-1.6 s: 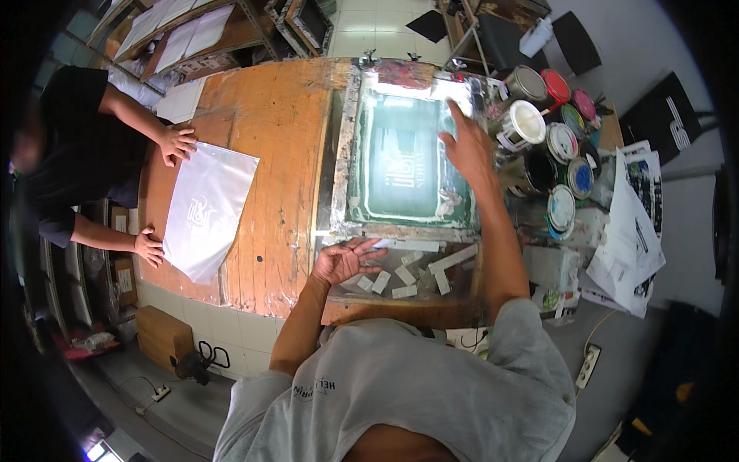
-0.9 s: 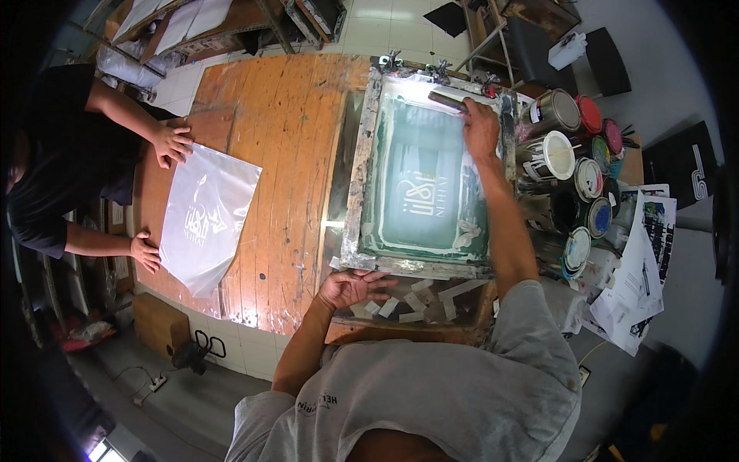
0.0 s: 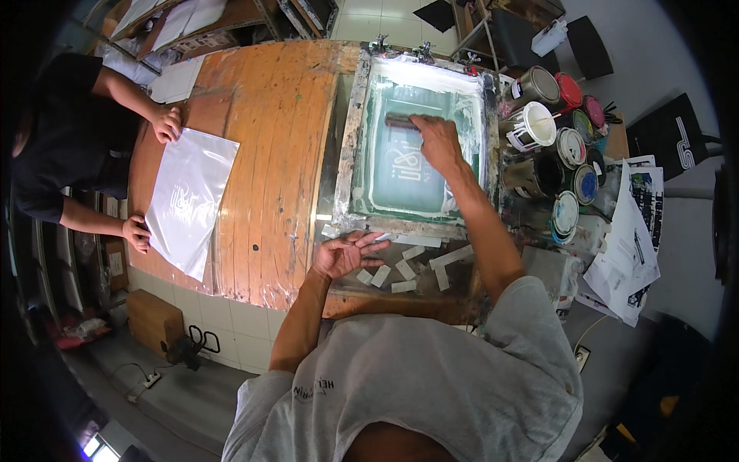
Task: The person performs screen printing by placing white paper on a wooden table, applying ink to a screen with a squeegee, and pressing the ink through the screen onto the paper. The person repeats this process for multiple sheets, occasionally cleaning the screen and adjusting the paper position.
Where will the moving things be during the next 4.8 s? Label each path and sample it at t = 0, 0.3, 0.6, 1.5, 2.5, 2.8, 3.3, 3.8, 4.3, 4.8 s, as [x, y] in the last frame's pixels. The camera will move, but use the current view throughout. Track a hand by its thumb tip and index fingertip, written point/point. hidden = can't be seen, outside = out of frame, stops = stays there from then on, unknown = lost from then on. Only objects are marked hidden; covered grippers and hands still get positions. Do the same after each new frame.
screen printing frame with green mesh: [417, 146] [417, 144] [424, 142] [434, 121] [410, 84] [408, 85] [410, 84] [412, 84] [416, 87] [409, 91]
ink-stained squeegee: [406, 121] [397, 210] [401, 205] [421, 150] [433, 115] [437, 118] [433, 127] [437, 129] [436, 127] [431, 135]
white paper printed NARC: [418, 240] [418, 240] [418, 240] [420, 202] [437, 235] stops
translucent plastic bag with white logo: [188, 202] [188, 202] [188, 202] [188, 202] [188, 202] [171, 208] [186, 218] [191, 203] [246, 217] [246, 204]
left hand: [348, 242]/[361, 238] [349, 243]/[364, 235] [342, 234]/[366, 226] [410, 225]/[386, 197] [263, 202]/[236, 198] [229, 228]/[206, 228] [274, 224]/[249, 219] [240, 200]/[214, 199] [343, 200]/[313, 184] [298, 204]/[269, 193]
right hand: [427, 132]/[411, 120] [415, 221]/[405, 202] [415, 213]/[419, 199] [393, 160]/[438, 140] [433, 105]/[467, 100] [439, 107]/[467, 97] [436, 117]/[467, 108] [444, 118]/[468, 107] [442, 118]/[471, 110] [438, 123]/[464, 112]

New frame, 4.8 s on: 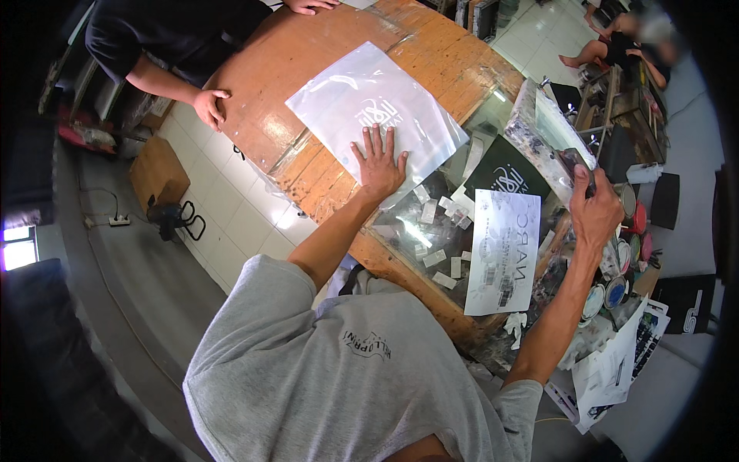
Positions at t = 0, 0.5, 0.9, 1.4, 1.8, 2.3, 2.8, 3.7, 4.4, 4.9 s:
screen printing frame with green mesh: [551, 136] [565, 136] [560, 128] [559, 130] [566, 128] [579, 137] [573, 135] [569, 140] [573, 147] [570, 129]
ink-stained squeegee: [577, 169] [588, 158] [592, 155] [595, 155] [597, 144] hidden hidden hidden hidden hidden
white paper printed NARC: [503, 252] [502, 257] [495, 284] stops
translucent plastic bag with white logo: [375, 118] [392, 124] [392, 124] [391, 118] [493, 151] [516, 185] stops
left hand: [406, 154]/[388, 128] [465, 290]/[481, 282] [456, 336]/[483, 328] [397, 154]/[386, 130] [499, 197]/[488, 166] [462, 209]/[476, 191] [464, 213]/[476, 194] [460, 211]/[469, 190] stops
right hand: [579, 166]/[592, 173] [585, 153]/[598, 166] [592, 149]/[604, 163] [589, 148]/[603, 160] [591, 139]/[606, 149] [602, 130]/[614, 163] [603, 131]/[613, 157] [599, 133]/[608, 173] [595, 137]/[606, 179] [604, 132]/[612, 182]

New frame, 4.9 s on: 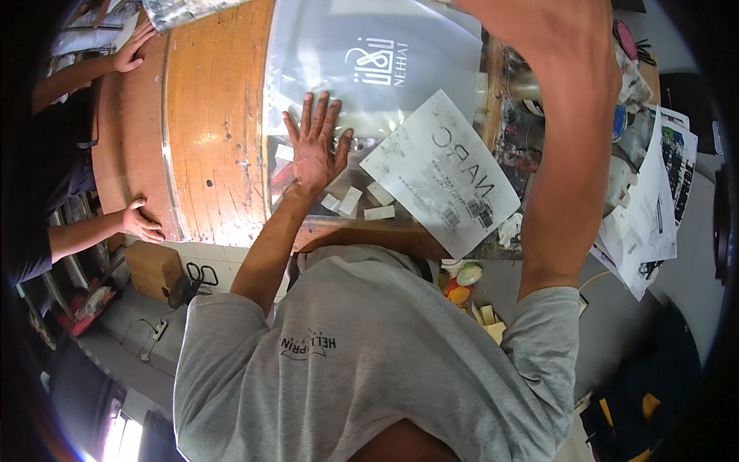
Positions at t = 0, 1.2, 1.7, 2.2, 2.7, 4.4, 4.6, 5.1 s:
screen printing frame with green mesh: [202, 7] outside outside hidden hidden [387, 38] [391, 45] [394, 48]
ink-stained squeegee: hidden hidden hidden hidden hidden [361, 105] [367, 118] [366, 100]
white paper printed NARC: [442, 173] [442, 173] [445, 175] [444, 189] [181, 156] [198, 108] stops
left hand: [346, 132]/[339, 101] [346, 131]/[338, 100] [394, 188]/[379, 150] [371, 204]/[374, 195] [189, 215]/[173, 223] [314, 158]/[320, 136] [329, 142]/[336, 140] [327, 146]/[333, 147]

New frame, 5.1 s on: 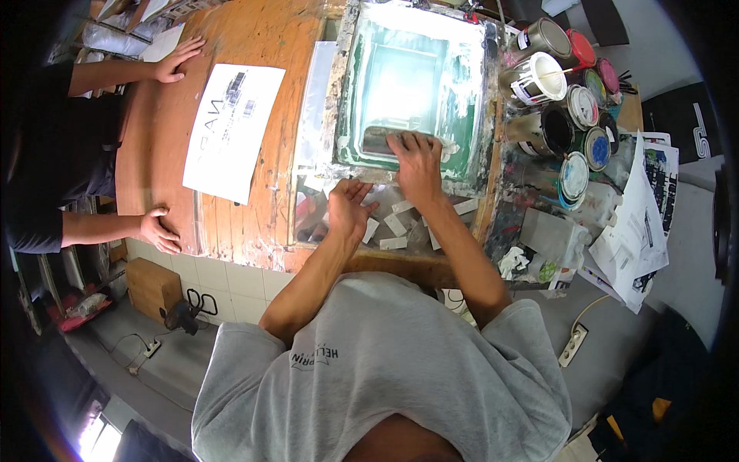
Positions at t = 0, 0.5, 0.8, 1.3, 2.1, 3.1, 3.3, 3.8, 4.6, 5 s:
screen printing frame with green mesh: [412, 97] [413, 95] [412, 89] [379, 26] outside [409, 7] [401, 11] [392, 11] [424, 79] [413, 86]
ink-stained squeegee: [387, 141] [396, 86] [393, 153] [466, 17] outside outside [447, 8] outside [401, 134] [410, 79]
white paper printed NARC: [233, 132] [233, 132] [233, 132] [233, 132] [233, 132] [275, 122] [277, 119] [373, 137] [403, 192] [403, 192]
translucent plastic bag with white logo: [314, 102] [314, 102] [314, 102] [395, 114] [193, 138] [40, 223] [40, 223] hidden hidden hidden
left hand: [350, 180]/[354, 182] [354, 181]/[357, 182] [347, 171]/[356, 174] [306, 120]/[297, 129] [167, 163]/[143, 169] [291, 165]/[285, 147] [285, 167]/[285, 152] [422, 140]/[418, 137] [356, 165]/[364, 150] [352, 188]/[348, 188]
right hand: [402, 156]/[391, 139] [418, 97]/[401, 83] [407, 175]/[409, 153] [408, 3]/[481, 24] outside outside [419, 8]/[466, 9] [415, 0]/outside [383, 148]/[423, 134] [430, 102]/[422, 82]

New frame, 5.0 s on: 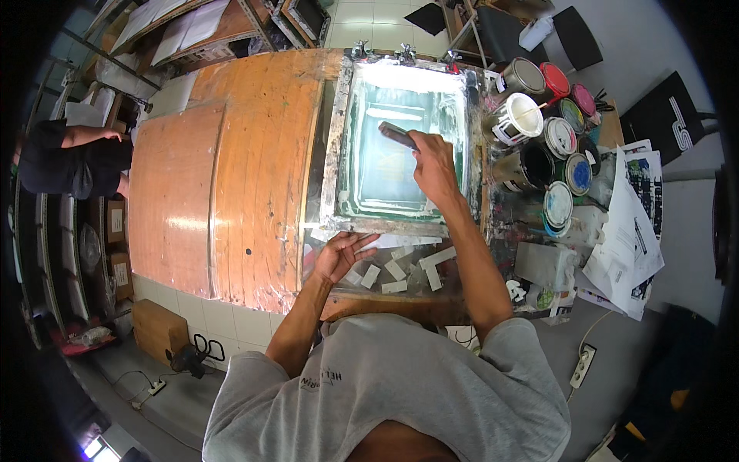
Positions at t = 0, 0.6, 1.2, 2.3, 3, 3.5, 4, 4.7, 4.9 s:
ink-stained squeegee: [400, 136] [403, 102] [465, 111] stops
translucent plastic solvent bottle: [545, 264] [545, 264] [545, 264] [545, 264] [507, 238] [485, 204] [483, 206] stops
left hand: [354, 238]/[351, 239] [341, 243]/[360, 239] [340, 242]/[350, 239] [338, 232]/[348, 229] [343, 229]/[359, 230] stops
right hand: [419, 156]/[411, 138] [421, 111]/[413, 94] [464, 113]/[481, 113] [508, 287]/[537, 296] [495, 249]/[521, 209] [477, 212]/[481, 178] [481, 213]/[481, 179] [478, 206]/[477, 174] [477, 209]/[476, 175]

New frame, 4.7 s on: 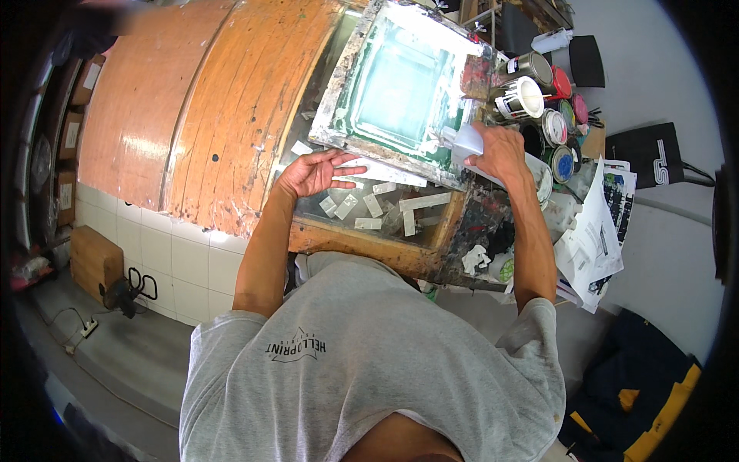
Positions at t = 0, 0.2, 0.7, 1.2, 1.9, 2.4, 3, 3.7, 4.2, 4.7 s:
translucent plastic solvent bottle: [479, 152] [478, 154] [478, 160] [482, 167] [518, 220] stops
small white cleaning wad: [432, 139] [432, 139] [432, 139] [432, 139] [432, 139] [444, 112] [404, 120] [392, 87] [357, 128] [365, 88]
right hand: [471, 160]/[477, 130] [470, 162]/[476, 131] [467, 168]/[479, 137] [470, 174]/[489, 147] [527, 247]/[548, 255] [442, 119]/[437, 117] [420, 122]/[410, 116] [398, 87]/[390, 89] [364, 128]/[359, 132] [370, 90]/[362, 91]

